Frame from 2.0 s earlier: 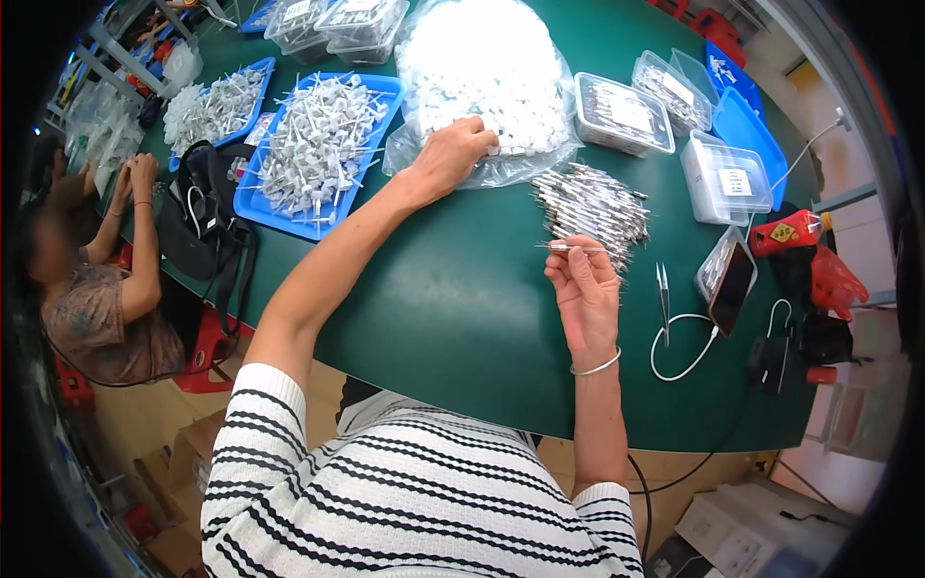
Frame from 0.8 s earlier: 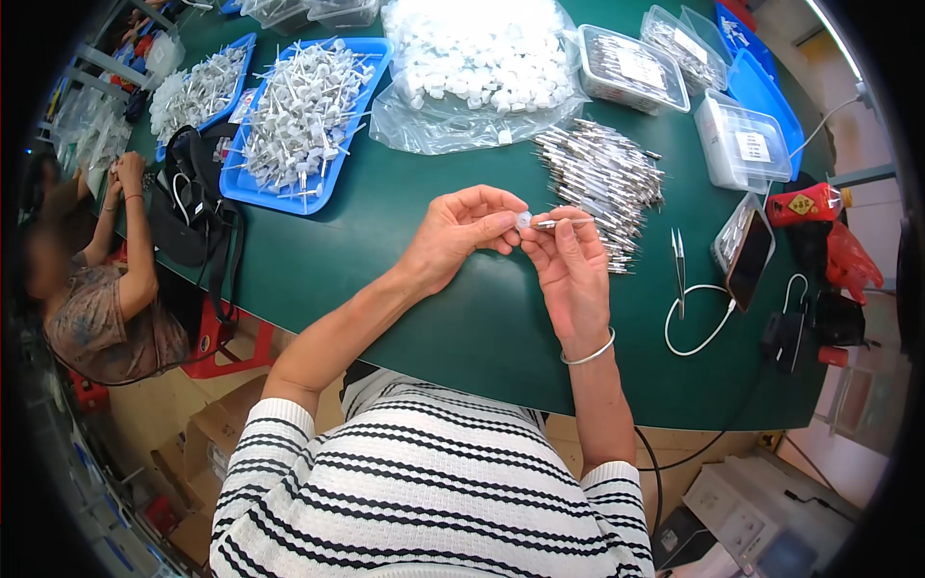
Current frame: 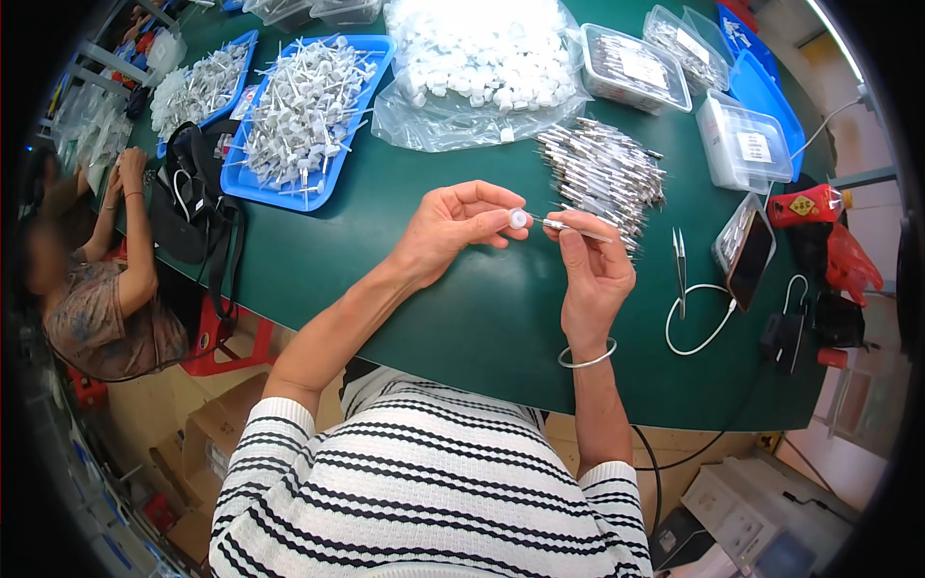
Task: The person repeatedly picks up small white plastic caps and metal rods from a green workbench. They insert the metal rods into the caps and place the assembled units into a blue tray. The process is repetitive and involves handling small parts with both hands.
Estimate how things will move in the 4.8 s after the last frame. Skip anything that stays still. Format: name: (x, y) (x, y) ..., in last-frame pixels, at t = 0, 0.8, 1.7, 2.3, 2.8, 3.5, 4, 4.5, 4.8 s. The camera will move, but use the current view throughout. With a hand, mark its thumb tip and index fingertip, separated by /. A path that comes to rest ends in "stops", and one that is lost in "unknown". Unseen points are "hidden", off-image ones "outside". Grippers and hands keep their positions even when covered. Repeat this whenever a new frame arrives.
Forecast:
thin metal rod: (572, 228) (565, 236) (559, 237) (561, 238) (561, 239) (557, 242) stops
right hand: (566, 233)/(565, 217) (555, 236)/(560, 225) (545, 237)/(555, 229) (548, 236)/(557, 228) (548, 237)/(557, 229) (542, 240)/(552, 233) (542, 242)/(550, 233) stops

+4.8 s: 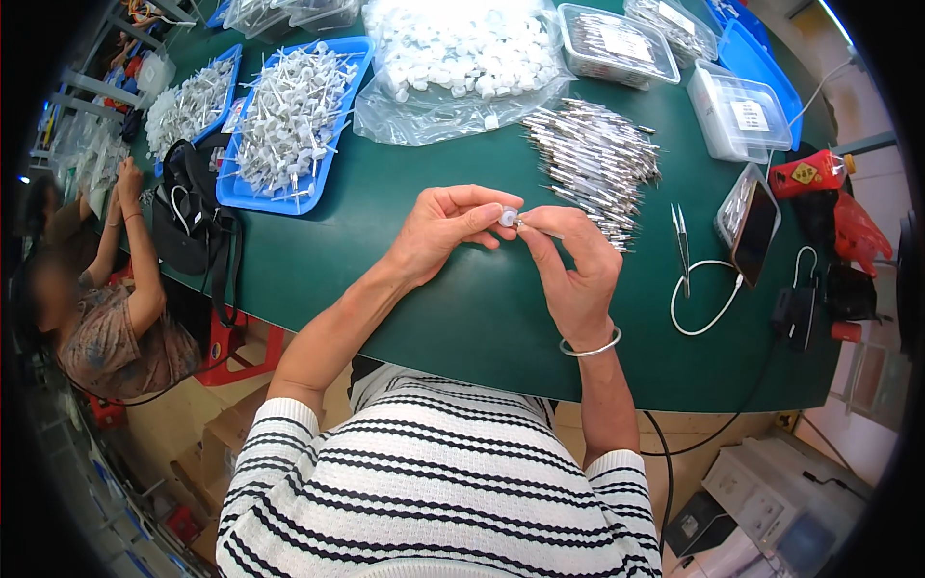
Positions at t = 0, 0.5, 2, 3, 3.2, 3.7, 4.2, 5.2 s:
small white plastic cap: (507, 217) (508, 219) (512, 214) (518, 226) (520, 228) (520, 227) (515, 239) (418, 216)
thin metal rod: (542, 228) (544, 221) (530, 221) (531, 233) (532, 233) (534, 232) (528, 243) (437, 205)
left hand: (497, 206)/(515, 203) (498, 206)/(517, 207) (500, 224)/(511, 197) (510, 239)/(516, 215) (511, 242)/(518, 221) (500, 238)/(504, 221) (499, 240)/(504, 229) (408, 199)/(408, 198)
right hand: (527, 229)/(532, 221) (531, 223)/(538, 217) (530, 225)/(533, 227) (528, 231)/(523, 239) (529, 231)/(521, 241) (535, 229)/(517, 246) (528, 239)/(513, 258) (586, 242)/(583, 233)

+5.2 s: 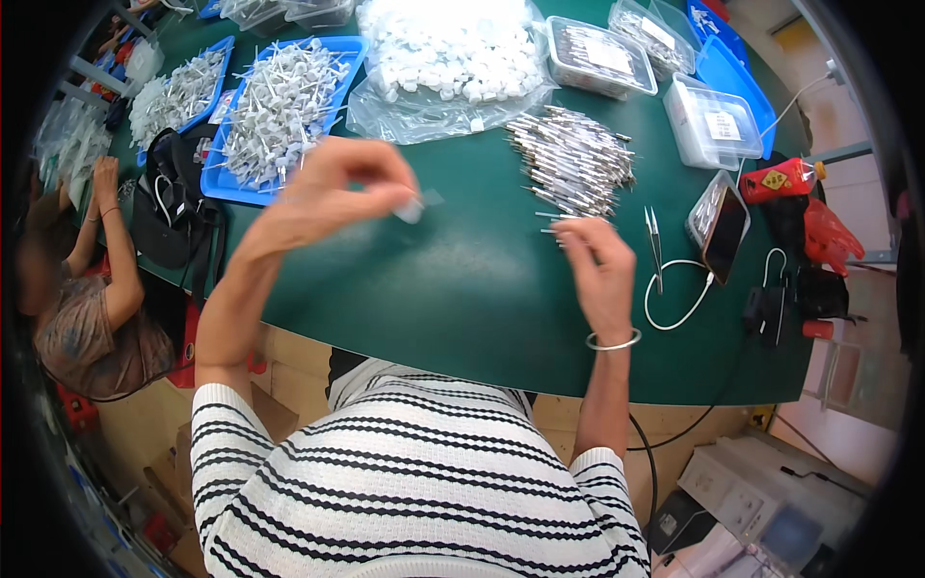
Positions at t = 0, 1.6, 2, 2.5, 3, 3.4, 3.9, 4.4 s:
small white plastic cap: hidden (487, 189) (496, 204) (505, 216) (494, 206) stops
left hand: (400, 192)/(400, 192) (489, 200)/(495, 184) (491, 212)/(504, 195) (503, 219)/(506, 213) (484, 204)/(501, 192) (482, 194)/(497, 196) (487, 205)/(503, 199) (485, 200)/(504, 201)
right hand: (565, 240)/(562, 232) (568, 198)/(559, 182) (551, 198)/(541, 189) (546, 203)/(543, 196) (545, 202)/(540, 190) (539, 207)/(539, 199) (539, 208)/(537, 199) (536, 211)/(539, 208)

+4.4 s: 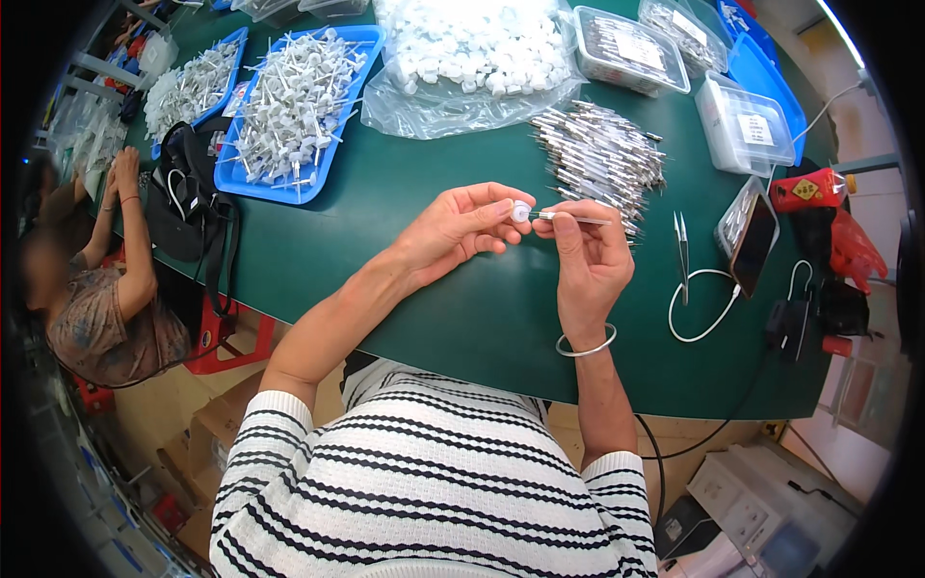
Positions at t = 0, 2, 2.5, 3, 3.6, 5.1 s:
thin metal rod: (571, 218) (559, 227) stops
right hand: (561, 217)/(564, 213) (545, 224)/(555, 218) stops

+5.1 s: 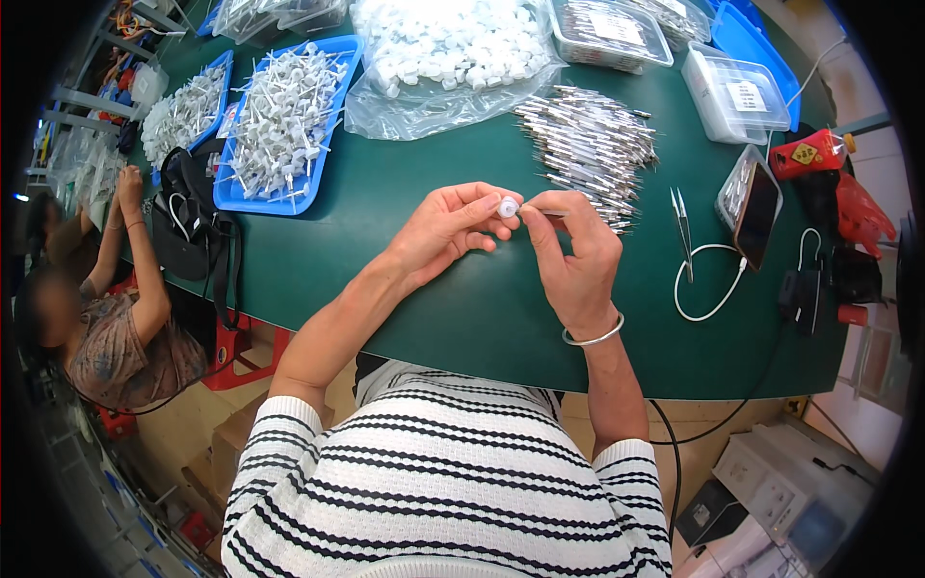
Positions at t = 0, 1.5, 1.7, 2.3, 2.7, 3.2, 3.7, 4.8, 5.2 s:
small white plastic cap: (507, 207) (508, 208) (510, 209) (510, 204) (511, 214) (515, 209) (521, 218) (508, 254) hidden
left hand: (495, 196)/(515, 202) (498, 199)/(514, 200) (499, 201)/(515, 200) (500, 212)/(508, 189) (500, 220)/(510, 201) (503, 223)/(511, 200) (509, 233)/(517, 208) (514, 245)/(508, 248) (260, 184)/(259, 183)
right hand: (526, 212)/(538, 206) (526, 210)/(537, 205) (523, 212)/(532, 204) (529, 218)/(533, 216) (529, 223)/(536, 229) (524, 217)/(522, 223) (533, 217)/(521, 236) (517, 249)/(503, 267) (620, 235)/(620, 223)

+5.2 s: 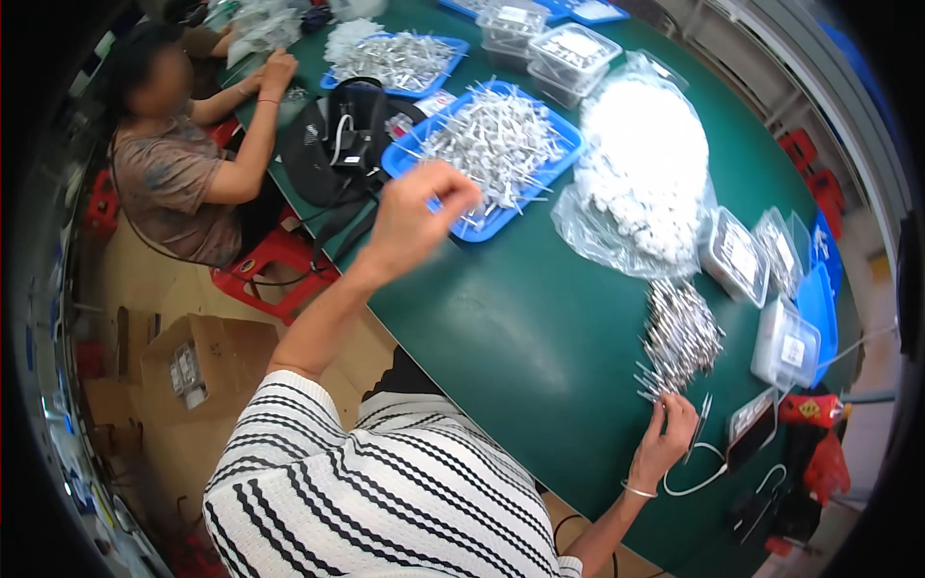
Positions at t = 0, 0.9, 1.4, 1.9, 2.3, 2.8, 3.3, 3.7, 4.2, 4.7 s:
small white plastic cap: hidden hidden hidden (623, 275) (619, 352) (624, 356) (628, 350) (619, 345) stops
thin metal rod: hidden (644, 385) (639, 385) (676, 365) (655, 358) (656, 365) (651, 365) (662, 371) stops
left hand: (468, 197)/(468, 195) (615, 225)/(617, 220) (615, 228)/(619, 221) (620, 282)/(626, 270) (618, 355)/(629, 351) (625, 362)/(628, 356) (626, 353)/(625, 351) (620, 342)/(628, 340) (616, 337)/(624, 335) (619, 338)/(624, 345)
right hand: (663, 406)/(668, 398) (661, 399)/(668, 392) (645, 392)/(650, 389) (673, 370)/(672, 361) (658, 364)/(660, 353) (648, 364)/(655, 359) (641, 364)/(650, 353) (651, 367)/(660, 359) (644, 367)/(652, 361) (650, 366)/(653, 360)

